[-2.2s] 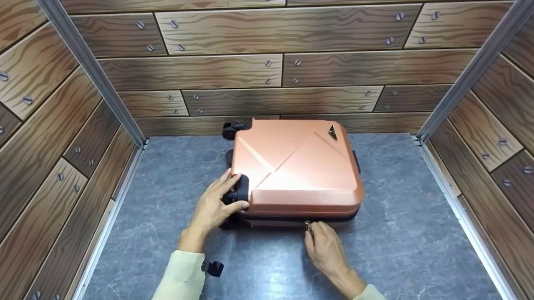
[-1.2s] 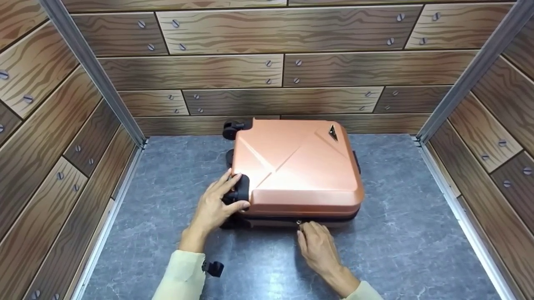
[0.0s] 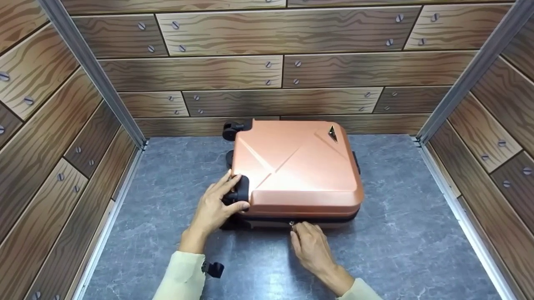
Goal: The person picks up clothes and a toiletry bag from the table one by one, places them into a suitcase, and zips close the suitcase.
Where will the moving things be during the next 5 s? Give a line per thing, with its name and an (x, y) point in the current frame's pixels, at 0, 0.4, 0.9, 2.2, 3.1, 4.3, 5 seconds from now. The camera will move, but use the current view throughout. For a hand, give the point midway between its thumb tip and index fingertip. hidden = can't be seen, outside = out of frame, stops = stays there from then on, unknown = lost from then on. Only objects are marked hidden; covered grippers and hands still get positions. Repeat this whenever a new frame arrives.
left hand: (254, 192) (254, 192) (253, 192) (254, 192) (250, 188) (254, 196) (255, 180)
right hand: (301, 234) (299, 234) (295, 234) (273, 233) (266, 232) (344, 184) (347, 185)

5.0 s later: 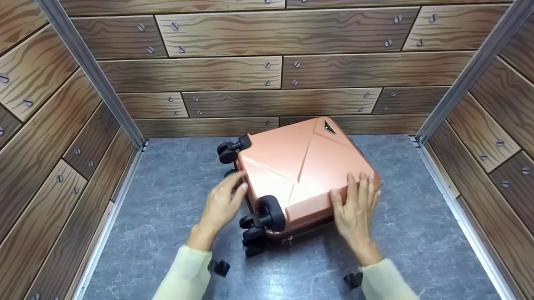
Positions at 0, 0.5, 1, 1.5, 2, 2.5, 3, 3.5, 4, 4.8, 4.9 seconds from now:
rose-gold hard-shell suitcase: (304, 172) (306, 172) (305, 172) (304, 171) (303, 170) (303, 170) (291, 168) stops
left hand: (255, 181) (256, 158) (260, 170) (269, 183) (252, 167) (251, 166) (247, 181) (252, 191) (254, 189) stops
right hand: (346, 185) (335, 203) (347, 190) (351, 178) (346, 197) (347, 197) (346, 180) (350, 173) (354, 195) (352, 204) (352, 206)

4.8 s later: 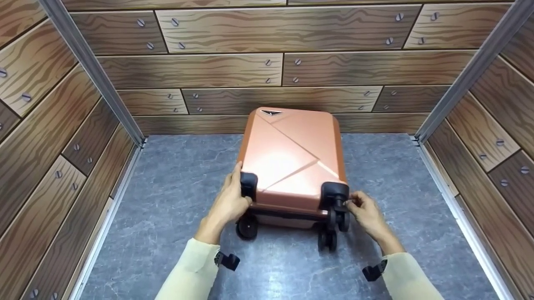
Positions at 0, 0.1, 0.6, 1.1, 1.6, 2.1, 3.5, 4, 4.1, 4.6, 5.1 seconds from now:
right hand: (351, 202) (352, 204) (353, 218) (346, 219) (348, 220) (344, 223) (347, 220) (353, 217) (351, 219) (339, 227) (337, 228)

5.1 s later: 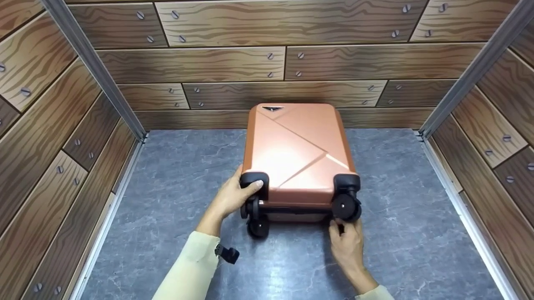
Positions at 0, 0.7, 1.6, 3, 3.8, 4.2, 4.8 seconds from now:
right hand: (339, 224) (334, 225) (320, 227) (292, 227) (288, 223) (311, 204) (332, 185)

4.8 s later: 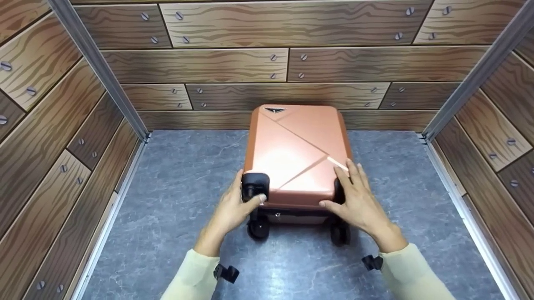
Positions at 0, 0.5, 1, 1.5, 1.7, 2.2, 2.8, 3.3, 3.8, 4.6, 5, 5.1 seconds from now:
left hand: (260, 185) (251, 189) (261, 200) (273, 217) stops

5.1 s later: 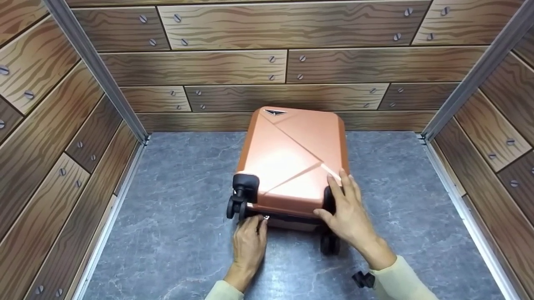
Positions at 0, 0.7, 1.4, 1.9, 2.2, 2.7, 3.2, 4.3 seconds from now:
left hand: (273, 222) (256, 221) (239, 213) (241, 211) (241, 210) (243, 206) (245, 199) (245, 194)
right hand: (329, 195) (330, 195) (336, 195) (341, 196) stops

